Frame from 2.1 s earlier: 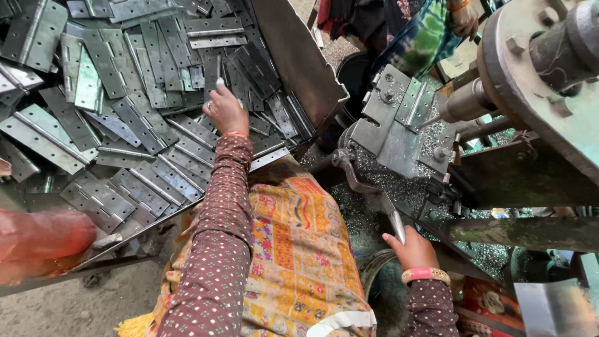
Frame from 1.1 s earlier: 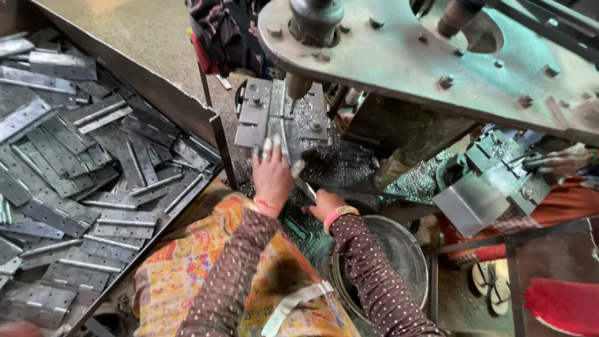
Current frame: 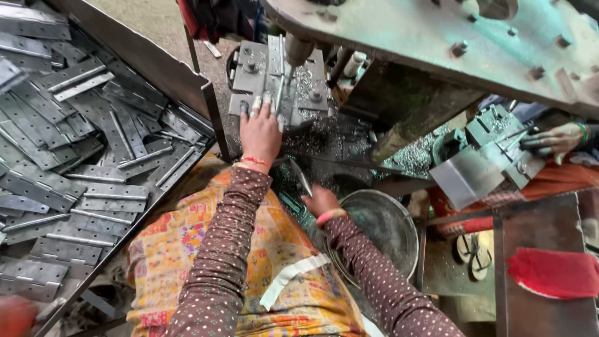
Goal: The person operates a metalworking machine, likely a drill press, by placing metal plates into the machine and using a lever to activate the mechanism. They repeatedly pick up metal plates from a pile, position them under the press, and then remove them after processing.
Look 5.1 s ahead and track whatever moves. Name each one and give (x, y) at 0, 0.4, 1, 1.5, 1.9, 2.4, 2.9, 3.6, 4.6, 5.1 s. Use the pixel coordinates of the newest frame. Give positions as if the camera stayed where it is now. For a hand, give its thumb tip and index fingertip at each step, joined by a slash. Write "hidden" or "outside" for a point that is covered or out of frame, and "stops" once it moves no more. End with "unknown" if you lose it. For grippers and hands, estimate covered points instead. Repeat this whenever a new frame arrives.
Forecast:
steel hinge: (280, 96) (277, 86) (277, 80) (277, 67) (277, 99) (281, 104) (271, 104) (280, 103) (279, 92) (278, 77)
left hand: (278, 119)/(272, 120) (275, 113)/(272, 114) (280, 111)/(275, 109) (273, 98)/(273, 102) (278, 135)/(275, 134) (296, 112)/(290, 108) (280, 124)/(268, 116) (281, 126)/(277, 117) (277, 117)/(273, 110) (279, 120)/(278, 117)
right hand: (302, 201)/(313, 196) (301, 202)/(312, 198) (299, 203)/(309, 199) (300, 201)/(312, 196) (308, 159)/(323, 158) (319, 157)/(333, 152) (312, 159)/(325, 156) (309, 161)/(325, 159) (302, 195)/(316, 189) (303, 203)/(316, 198)

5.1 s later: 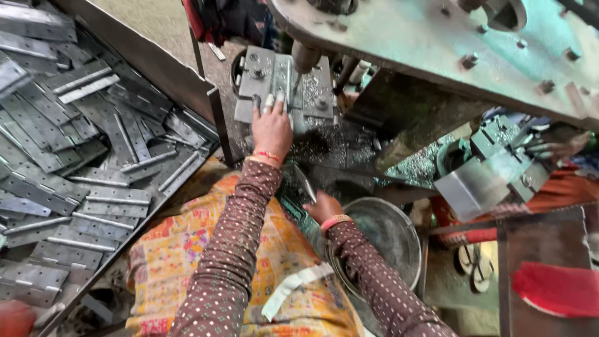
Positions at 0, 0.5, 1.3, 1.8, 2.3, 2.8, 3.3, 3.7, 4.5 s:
steel hinge: (285, 83) (286, 73) (287, 78) (287, 78) (286, 70) (284, 62) hidden hidden hidden
steel hinge: (130, 137) (130, 137) (120, 129) (280, 121) (285, 114) (285, 104) (286, 89) (289, 90) (294, 130)
left hand: (286, 126)/(285, 122) (284, 112)/(284, 111) (128, 138)/(109, 126) (288, 136)/(266, 117) (282, 127)/(280, 121) (284, 123)/(282, 120) (288, 115)/(284, 117) (287, 123)/(286, 123) (289, 155)/(287, 140)
right hand: (306, 209)/(320, 204) (308, 207)/(321, 206) (315, 199)/(331, 197) (309, 202)/(326, 196) (306, 210)/(320, 208) (307, 199)/(323, 197) (309, 198)/(325, 194) (308, 203)/(323, 199) (317, 168)/(335, 162)

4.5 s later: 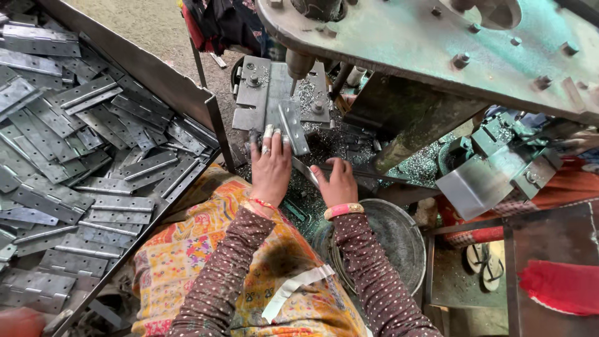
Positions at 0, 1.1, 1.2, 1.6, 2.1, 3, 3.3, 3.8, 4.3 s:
bent metal lever handle: (300, 168) (297, 168) (298, 179) (299, 159) (301, 165) (308, 182) (309, 170) stops
steel hinge: (288, 128) (280, 110) (280, 108) (279, 95) (282, 87) (285, 75) stops
steel hinge: (148, 170) (148, 170) (148, 170) (148, 170) (148, 170) (148, 170) (148, 170) (148, 161) (150, 131)
left hand: (284, 153)/(282, 138) (282, 126)/(279, 119) (279, 124)/(275, 117) (278, 116)/(275, 115) (281, 115)/(279, 112) (289, 112)/(290, 112) (207, 128)/(201, 122) (143, 156)/(146, 139) (146, 145)/(145, 130)
right hand: (312, 165)/(331, 159) (305, 183)/(323, 173) (301, 200)/(317, 195) (305, 188)/(321, 180) (307, 194)/(324, 187) (310, 208)/(323, 208) (316, 197)/(333, 196) stops

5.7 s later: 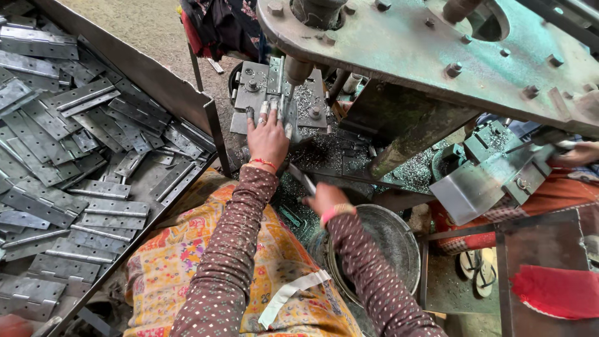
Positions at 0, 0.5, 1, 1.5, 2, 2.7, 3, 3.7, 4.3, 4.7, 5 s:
steel hinge: (280, 118) (278, 109) (277, 109) (279, 107) (283, 95) (280, 108) (293, 146) (279, 123) (281, 112) (280, 101) (281, 93)
left hand: (278, 131)/(276, 124) (278, 129)/(275, 127) (282, 130)/(273, 121) (281, 131)/(275, 126) (282, 126)/(280, 123) (280, 131)/(276, 135) (291, 159)/(289, 154) (279, 140)/(276, 128) (278, 130)/(275, 117) (279, 127)/(275, 123) (282, 118)/(279, 113)
right hand: (303, 201)/(318, 198) (304, 199)/(320, 195) (302, 197)/(316, 191) (302, 208)/(317, 204) (302, 207)/(316, 203) (302, 185)/(320, 182) (314, 171)/(331, 164) (307, 177)/(323, 171) (305, 201)/(321, 192) (305, 213)/(317, 211) (302, 206)/(316, 201)

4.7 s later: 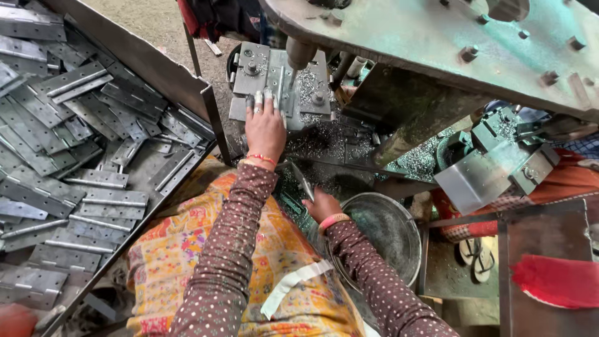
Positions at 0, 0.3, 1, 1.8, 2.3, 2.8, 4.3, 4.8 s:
steel hinge: (280, 91) (281, 82) (286, 76) (285, 75) (285, 75) (285, 75) hidden hidden
steel hinge: (131, 123) (131, 123) (123, 130) (115, 136) (127, 153) (280, 121) (282, 93) (284, 83)
left hand: (279, 119)/(274, 114) (282, 109)/(279, 103) (286, 116)/(286, 113) (150, 138)/(109, 138) (126, 162)/(117, 157) (287, 148)/(287, 131) (281, 119)/(278, 116) (284, 109)/(281, 114)
right hand: (305, 206)/(317, 204) (302, 199)/(316, 194) (310, 208)/(323, 207) (315, 197)/(332, 196) (311, 198)/(328, 196) (306, 198)/(322, 196) (307, 198)/(323, 195) (308, 198)/(325, 192)

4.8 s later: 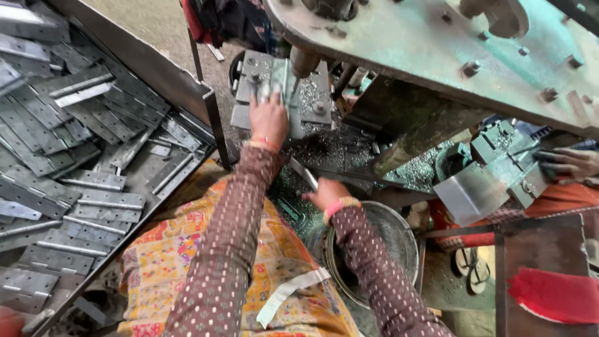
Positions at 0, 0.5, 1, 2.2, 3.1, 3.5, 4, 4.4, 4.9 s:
bent metal lever handle: (299, 168) (298, 169) (304, 174) (300, 171) (298, 179) (302, 185) (306, 176) (305, 170) (302, 174)
steel hinge: (283, 84) (283, 82) (301, 129) (282, 108) (284, 90) (286, 77) (280, 80) stops
steel hinge: (132, 148) (132, 148) (132, 148) (132, 148) (132, 148) (132, 148) (141, 150) (146, 151) (148, 151)
left hand: (283, 110)/(280, 114) (279, 111)/(277, 120) (301, 140)/(296, 137) (279, 129)/(277, 124) (283, 127)/(283, 123) (288, 108)/(285, 111) (160, 148)/(143, 141) (150, 172)/(128, 158) (153, 156)/(153, 155)
right hand: (306, 198)/(323, 192) (304, 190)/(322, 190) (320, 169)/(333, 165) (306, 197)/(323, 189) (301, 208)/(314, 206) (304, 209)/(318, 208) (314, 202)/(331, 199) (314, 197)/(330, 194) (309, 201)/(326, 199)

